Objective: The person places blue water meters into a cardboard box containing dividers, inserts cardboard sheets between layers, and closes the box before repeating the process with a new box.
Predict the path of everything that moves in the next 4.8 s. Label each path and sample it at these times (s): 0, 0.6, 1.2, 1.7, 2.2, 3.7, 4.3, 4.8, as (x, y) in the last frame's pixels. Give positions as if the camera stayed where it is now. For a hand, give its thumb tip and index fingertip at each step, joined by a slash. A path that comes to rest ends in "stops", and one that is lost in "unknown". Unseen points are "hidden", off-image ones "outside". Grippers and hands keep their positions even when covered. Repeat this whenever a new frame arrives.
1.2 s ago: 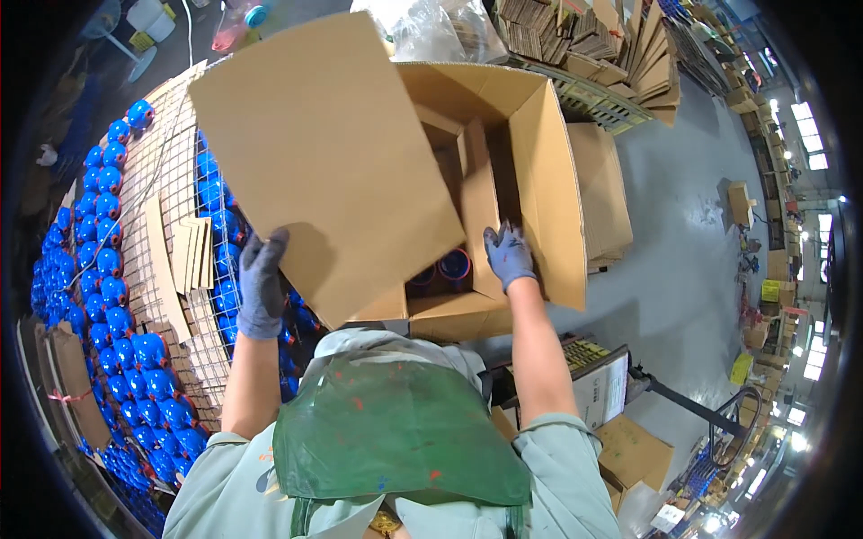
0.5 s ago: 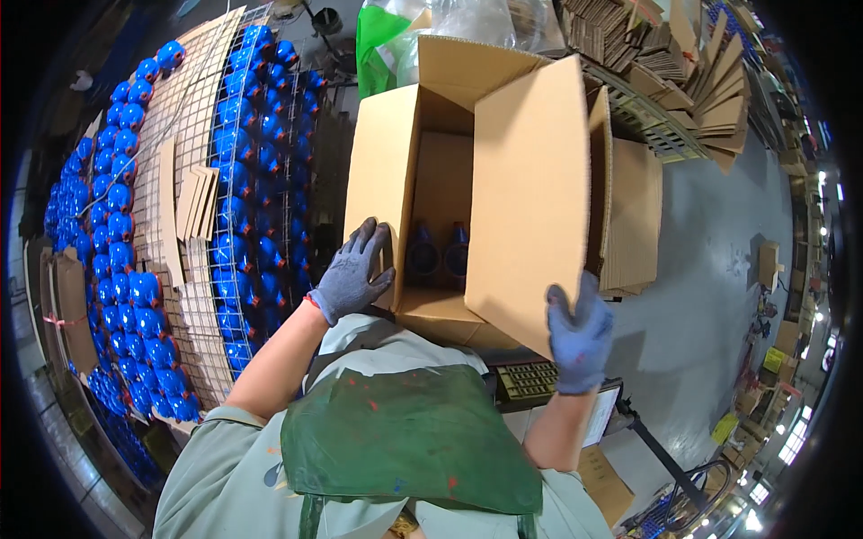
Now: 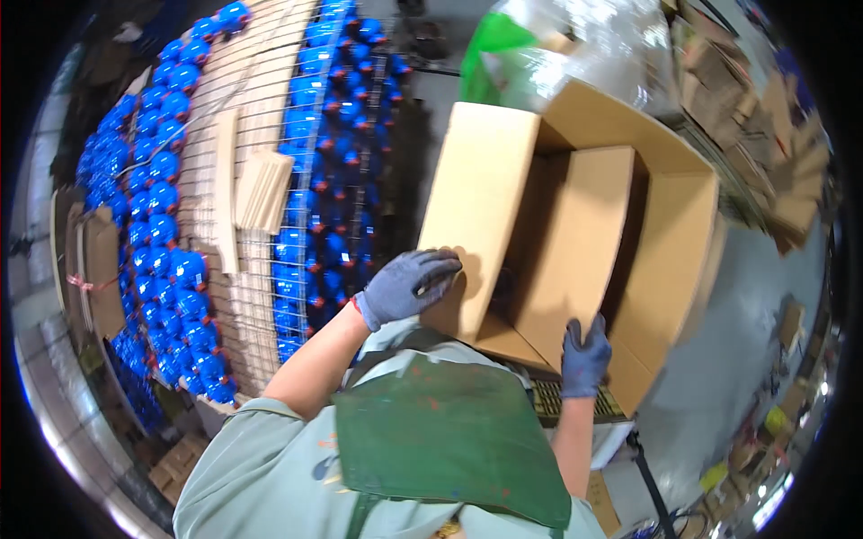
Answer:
large cardboard sheet: (577, 249) (614, 263) stops
large cardboard sheet: hidden (577, 249) (541, 204) stops
stack of small cardboard dividers: (264, 190) (252, 181) (514, 241) (527, 343) (486, 315) (511, 328) (283, 238) (283, 238)
small cardboard divider: hidden hidden hidden (516, 229) (554, 283) hidden hidden hidden
blue water meter body: (187, 268) (187, 268) (187, 268) (187, 268) (187, 268) (187, 268) (187, 268) (243, 236)
left hand: (437, 285)/(446, 254) (255, 191)/(242, 164) (483, 300)/(493, 231) (522, 254)/(521, 250) (544, 280)/(542, 265) (588, 274)/(590, 265) (237, 249)/(211, 235) (210, 232)/(249, 219)
right hand: (571, 321)/(581, 317) (545, 331)/(559, 321) (510, 314)/(547, 266) (542, 341)/(527, 319) (524, 308)/(505, 292) (553, 333)/(539, 317) (456, 261)/(454, 241) (436, 258)/(443, 217)

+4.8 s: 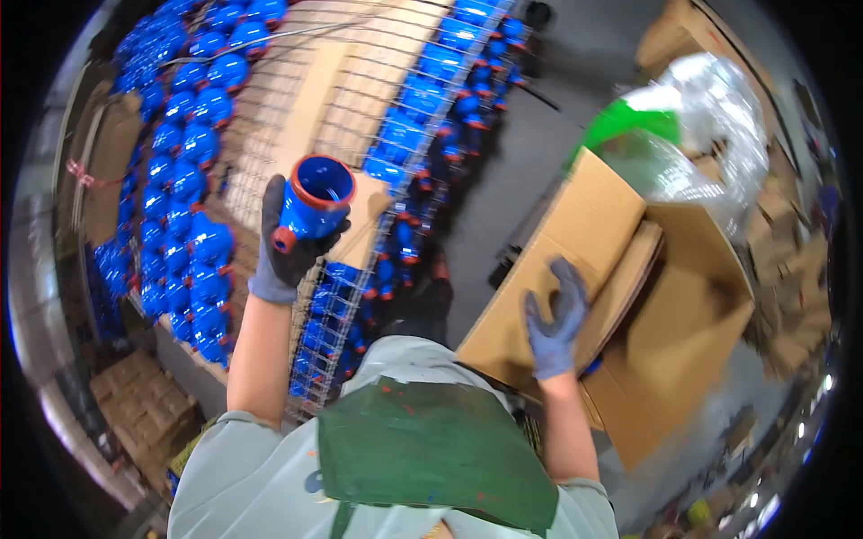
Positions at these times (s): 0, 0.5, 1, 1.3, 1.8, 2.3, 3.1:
blue water meter body: (314, 199) (632, 300) hidden hidden hidden hidden hidden
blue water meter body: (210, 245) (210, 245) (210, 245) (210, 245) (345, 251) (658, 335) hidden
left hand: (275, 182)/(324, 181) (545, 358)/(555, 341) (549, 368)/(553, 357) (321, 269)/(303, 243) (307, 233)/(345, 226) (562, 363)/(565, 352) (239, 270)/(197, 257)
right hand: (527, 298)/(554, 265) (657, 307)/(646, 275) (555, 277)/(554, 265) (576, 313)/(592, 291) (522, 333)/(560, 301) (670, 332)/(664, 300) (532, 329)/(542, 305)

